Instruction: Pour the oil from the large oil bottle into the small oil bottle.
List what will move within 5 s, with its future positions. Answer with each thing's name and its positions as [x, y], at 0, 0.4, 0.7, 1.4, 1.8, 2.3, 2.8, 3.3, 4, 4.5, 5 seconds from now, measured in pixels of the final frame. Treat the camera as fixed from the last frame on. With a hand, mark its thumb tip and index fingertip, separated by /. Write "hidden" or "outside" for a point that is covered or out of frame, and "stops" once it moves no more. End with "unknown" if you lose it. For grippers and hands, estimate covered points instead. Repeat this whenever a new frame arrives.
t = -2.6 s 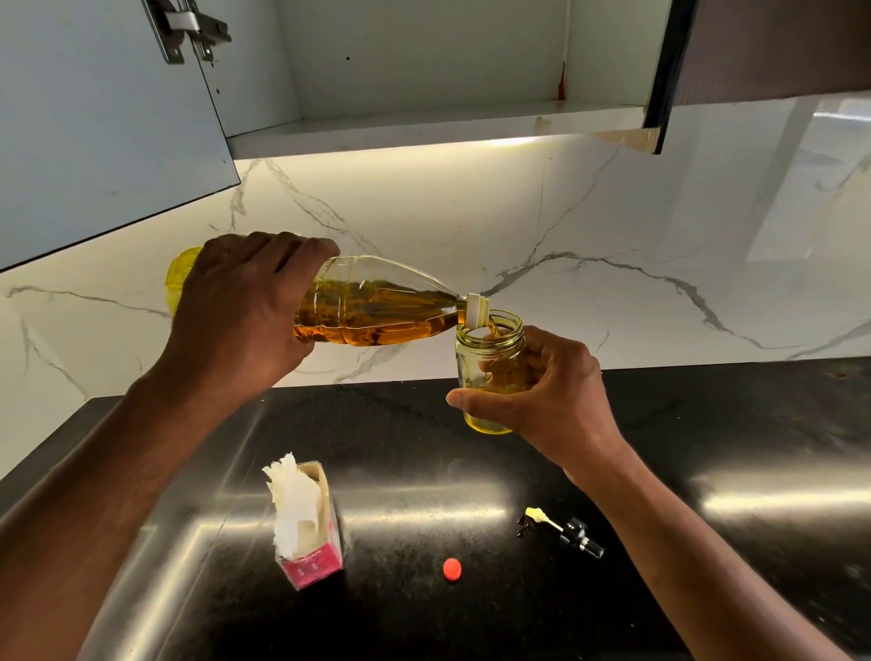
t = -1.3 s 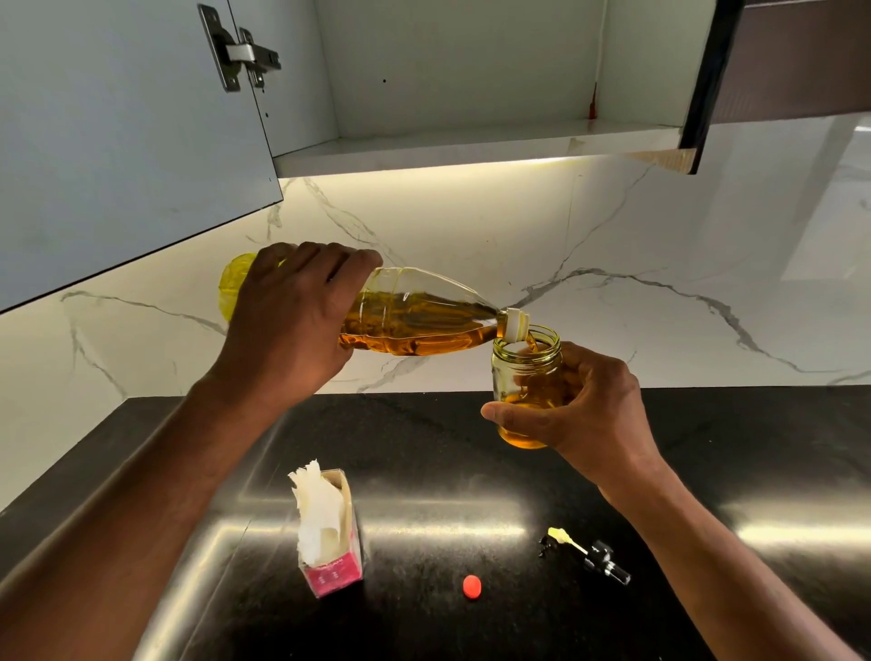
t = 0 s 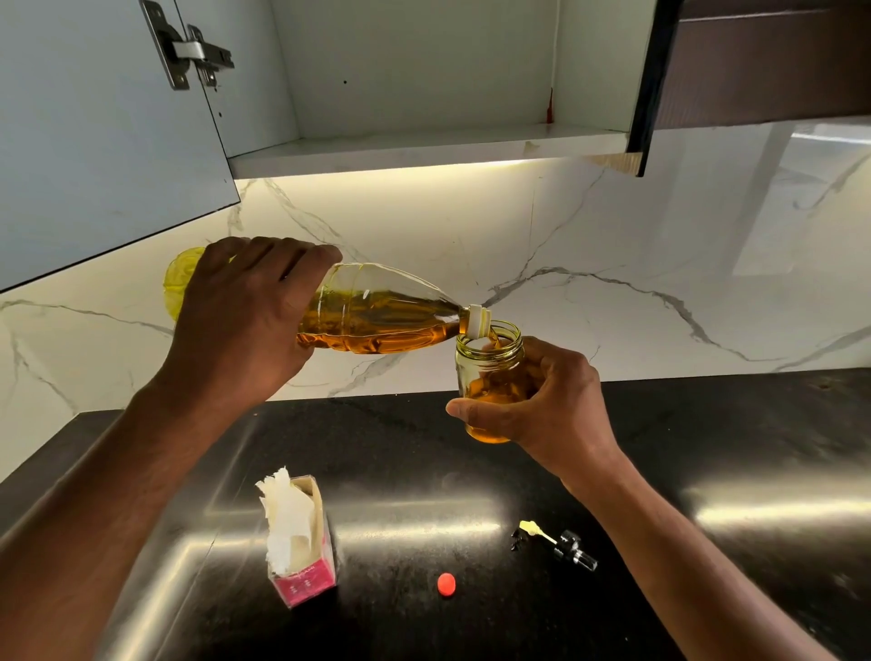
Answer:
large clear plastic oil bottle: [327, 305] [328, 306] [329, 301] [328, 292] [328, 289] [324, 287] [324, 282] [326, 279] [333, 279] [355, 315] [374, 337]
small glass oil bottle: [491, 383] [494, 384] [496, 384] [497, 378] [496, 374] [491, 371] [491, 366] [491, 363] [495, 355] stops
left hand: [308, 341]/[319, 252] [310, 342]/[320, 253] [311, 340]/[320, 248] [309, 333]/[321, 240] [310, 328]/[321, 236] [309, 327]/[318, 237] [311, 321]/[320, 230] [314, 317]/[320, 228] [318, 318]/[323, 229] [343, 363]/[331, 273] [376, 385]/[358, 313]
right hand: [458, 400]/[484, 355] [461, 399]/[486, 350] [462, 398]/[487, 349] [463, 391]/[489, 342] [465, 388]/[489, 334] [459, 385]/[487, 334] [459, 378]/[488, 327] [456, 377]/[488, 327] [458, 370]/[492, 321] [463, 366]/[496, 315] [464, 363]/[495, 314]

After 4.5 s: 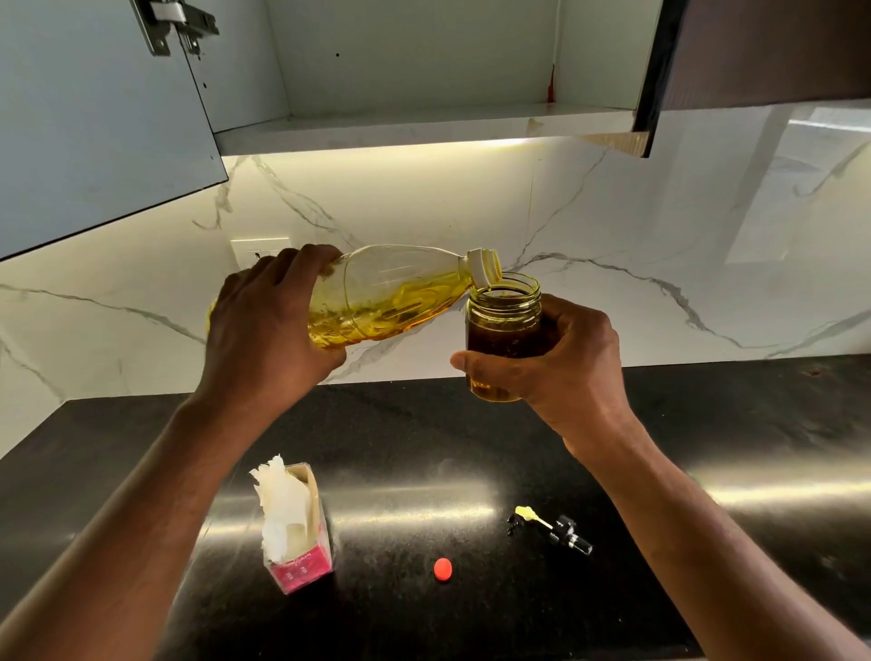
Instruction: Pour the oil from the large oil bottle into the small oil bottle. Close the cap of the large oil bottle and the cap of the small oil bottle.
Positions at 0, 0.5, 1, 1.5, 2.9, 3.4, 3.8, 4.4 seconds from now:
large clear plastic oil bottle: [351, 300] [371, 323] [384, 344] [381, 418] [367, 493] stops
small glass oil bottle: [504, 338] [499, 335] [494, 349] [475, 400] [481, 493] [465, 498] stops
red bottle cap: [442, 568] [442, 568] [442, 568] [442, 568] [442, 568] [442, 568] [434, 549] [420, 518]
left hand: [339, 350]/[325, 256] [373, 373]/[354, 298] [422, 393]/[375, 344] [422, 447]/[370, 400] [397, 521]/[354, 478] [397, 522]/[345, 468] [390, 504]/[335, 454] [390, 494]/[347, 447]
right hand: [464, 353]/[498, 300] [465, 350]/[496, 299] [467, 368]/[500, 323] [460, 426]/[492, 388] [468, 533]/[493, 497] [468, 545]/[516, 481] [430, 553]/[426, 532] [413, 523]/[418, 510]

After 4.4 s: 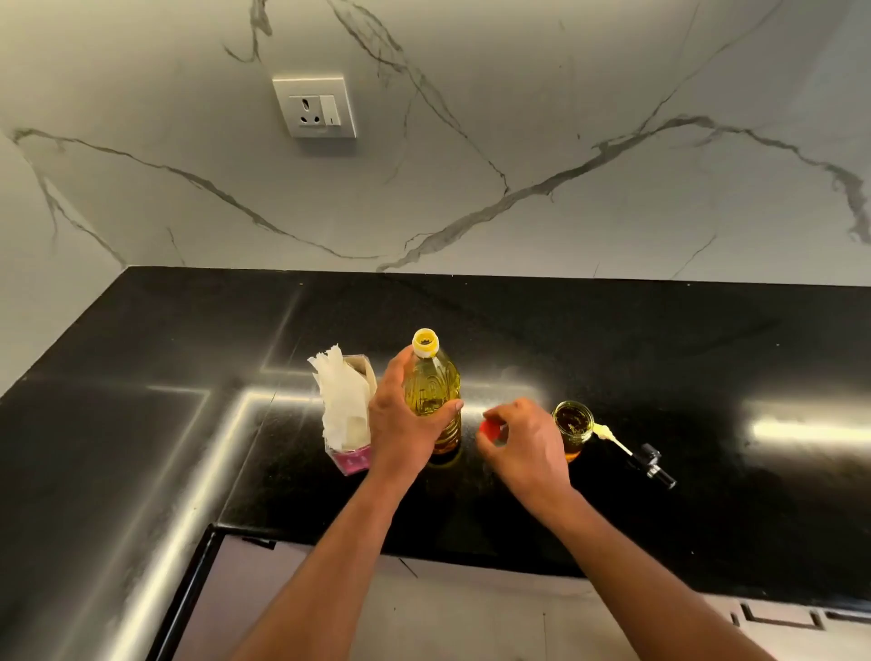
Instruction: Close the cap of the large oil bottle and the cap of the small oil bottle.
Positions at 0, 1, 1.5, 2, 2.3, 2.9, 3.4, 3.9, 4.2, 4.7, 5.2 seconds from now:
red bottle cap: [490, 429] [421, 339] [422, 339] [424, 337] [424, 339] [417, 341] [424, 341] stops
left hand: [461, 403]/[415, 348] [459, 402]/[415, 351] [460, 399]/[421, 357] [453, 384]/[427, 350] [459, 396]/[430, 353] [454, 391]/[429, 355] [439, 382]/[434, 363] [441, 384]/[437, 372] [438, 376]/[431, 372] [460, 395]/[417, 353] [468, 408]/[395, 372]
right hand: [482, 434]/[487, 421] [415, 351]/[409, 312] [406, 350]/[420, 327] [411, 347]/[430, 323] [407, 351]/[425, 316] [409, 354]/[418, 323] [415, 350]/[428, 323] [417, 351]/[432, 324] [414, 347]/[430, 326] [443, 370]/[474, 319] [641, 415]/[665, 386]

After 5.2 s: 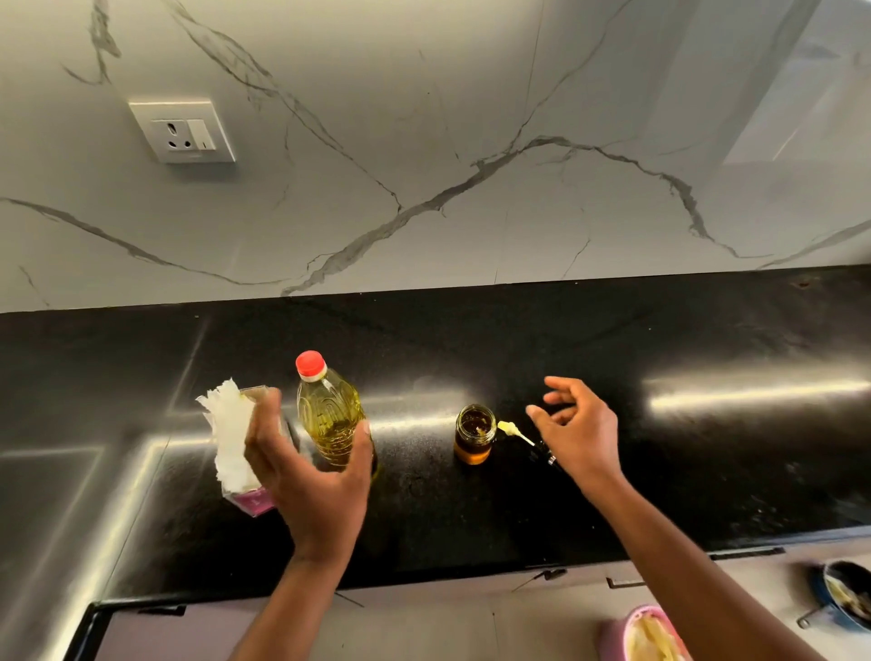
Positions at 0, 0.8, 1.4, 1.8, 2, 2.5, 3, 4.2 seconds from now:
black lid with yellow oil brush: [547, 451] [550, 450] [555, 420] [517, 399] [497, 396] [471, 410] [474, 420] [477, 417]
left hand: [362, 426]/[279, 400] [500, 466]/[448, 418] [499, 460]/[459, 416] [494, 456]/[469, 419] [492, 455]/[471, 421] stops
right hand: [530, 407]/[549, 378] [531, 472]/[554, 433] [536, 442]/[554, 406] [510, 428]/[512, 386] [487, 423]/[492, 381] [466, 434]/[466, 396] [469, 439]/[472, 404] [472, 442]/[463, 383]

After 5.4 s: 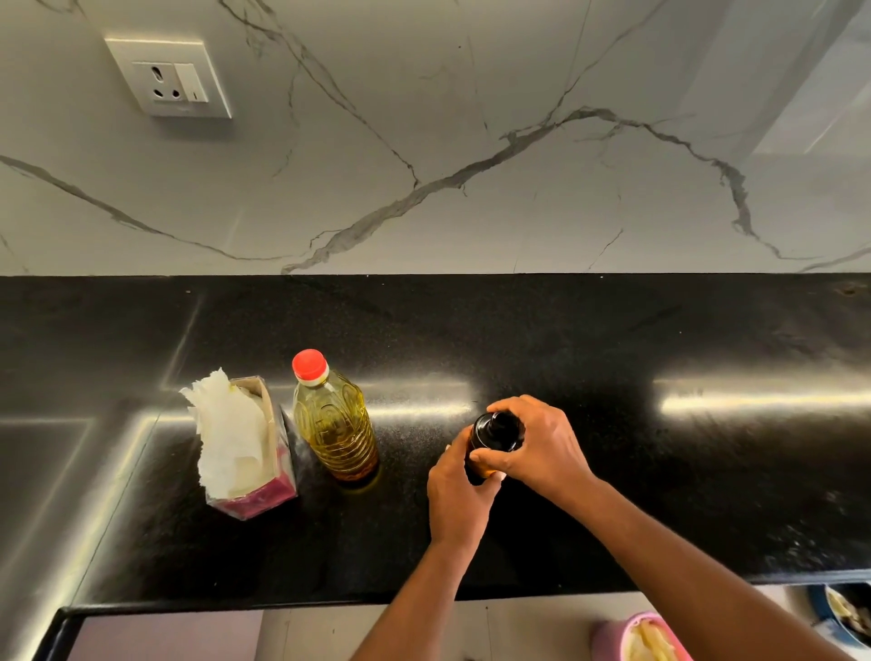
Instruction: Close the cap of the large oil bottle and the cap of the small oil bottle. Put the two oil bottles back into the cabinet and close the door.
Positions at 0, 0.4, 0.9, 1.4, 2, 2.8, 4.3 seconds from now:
large clear plastic oil bottle: [336, 425] [336, 425] [336, 425] [341, 419] [326, 314] hidden outside
small glass oil bottle: [487, 455] [487, 454] [488, 453] [496, 455] [553, 378] hidden outside
red bottle cap: [309, 364] [309, 364] [309, 364] [323, 356] [215, 13] hidden hidden
black lid with yellow oil brush: [498, 432] [495, 434] [494, 432] [497, 432] [571, 328] hidden outside
left hand: [506, 474]/[487, 429] [436, 511]/[407, 479] [387, 455]/[305, 422] [380, 441]/[328, 418] [407, 399]/[327, 329] unknown
right hand: [474, 457]/[488, 413] [475, 484]/[502, 424] [466, 480]/[493, 430] [472, 478]/[495, 431] [516, 419]/[549, 362] unknown

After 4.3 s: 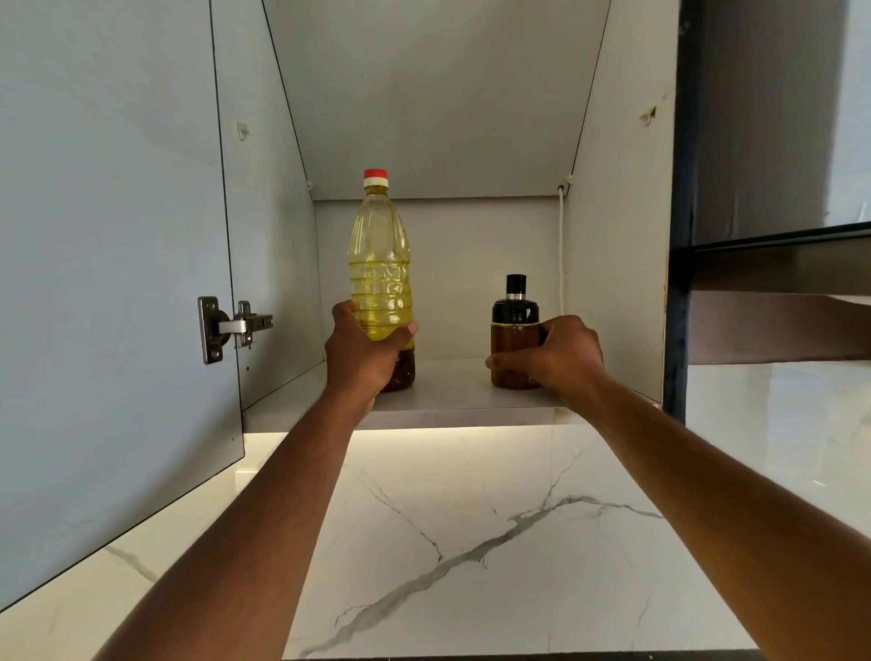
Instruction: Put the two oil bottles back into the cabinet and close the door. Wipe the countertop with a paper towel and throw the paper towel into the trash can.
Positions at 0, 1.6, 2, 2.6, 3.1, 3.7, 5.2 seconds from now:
large clear plastic oil bottle: [381, 284] [13, 338] [13, 338] hidden hidden hidden hidden
small glass oil bottle: [516, 354] [431, 499] [431, 499] hidden hidden hidden hidden
black lid with yellow oil brush: [516, 304] [396, 395] [396, 395] hidden hidden hidden hidden
brown cabinet door with pale inner face: [109, 245] [109, 245] hidden hidden [531, 10] [484, 150] [448, 297]

